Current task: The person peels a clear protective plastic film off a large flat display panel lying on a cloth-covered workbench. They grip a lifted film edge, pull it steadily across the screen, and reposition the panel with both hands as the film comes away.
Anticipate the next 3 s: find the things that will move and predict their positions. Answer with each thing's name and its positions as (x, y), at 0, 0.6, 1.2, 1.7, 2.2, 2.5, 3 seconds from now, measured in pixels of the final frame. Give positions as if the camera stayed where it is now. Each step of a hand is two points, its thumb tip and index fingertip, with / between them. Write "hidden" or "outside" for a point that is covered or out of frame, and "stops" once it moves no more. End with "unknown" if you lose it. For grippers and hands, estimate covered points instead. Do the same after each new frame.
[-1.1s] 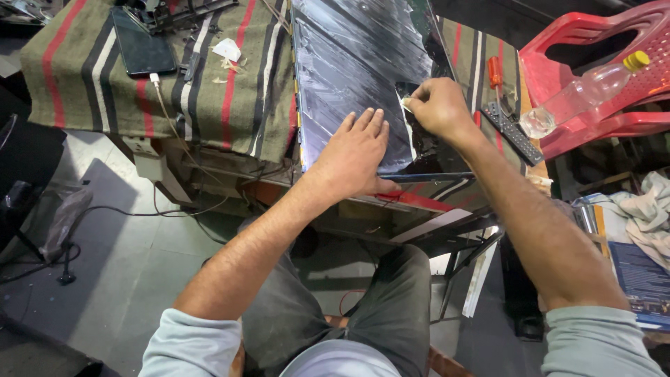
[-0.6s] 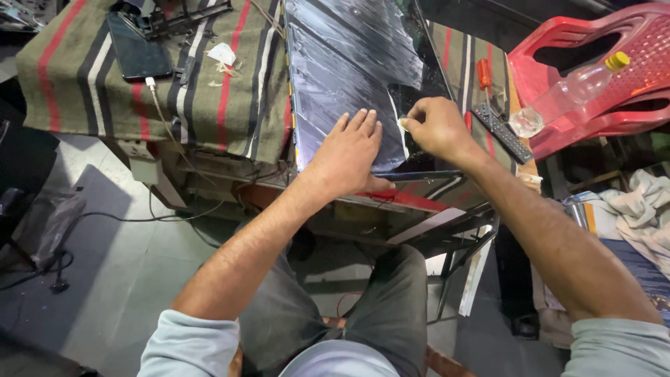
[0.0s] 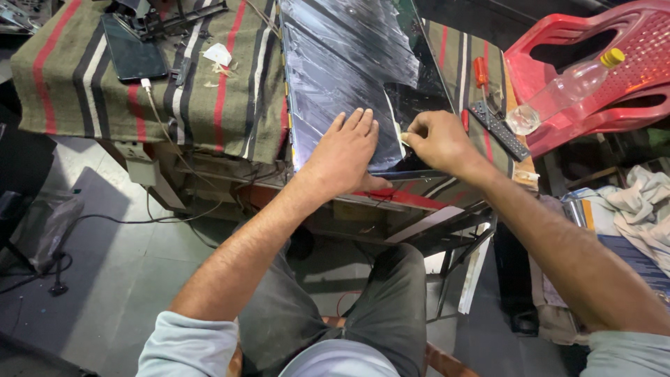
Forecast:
left hand: (386, 188)/(371, 121) (386, 189)/(373, 122) (394, 152)/(410, 144) (394, 151)/(402, 150) (391, 155)/(402, 149) (390, 149)/(397, 148) (373, 136)/(376, 134)
right hand: (403, 136)/(411, 135) (406, 152)/(414, 152) (413, 158)/(418, 159) (423, 152)/(429, 155) (420, 146)/(424, 154) (421, 145)/(424, 151) (407, 129)/(413, 131)

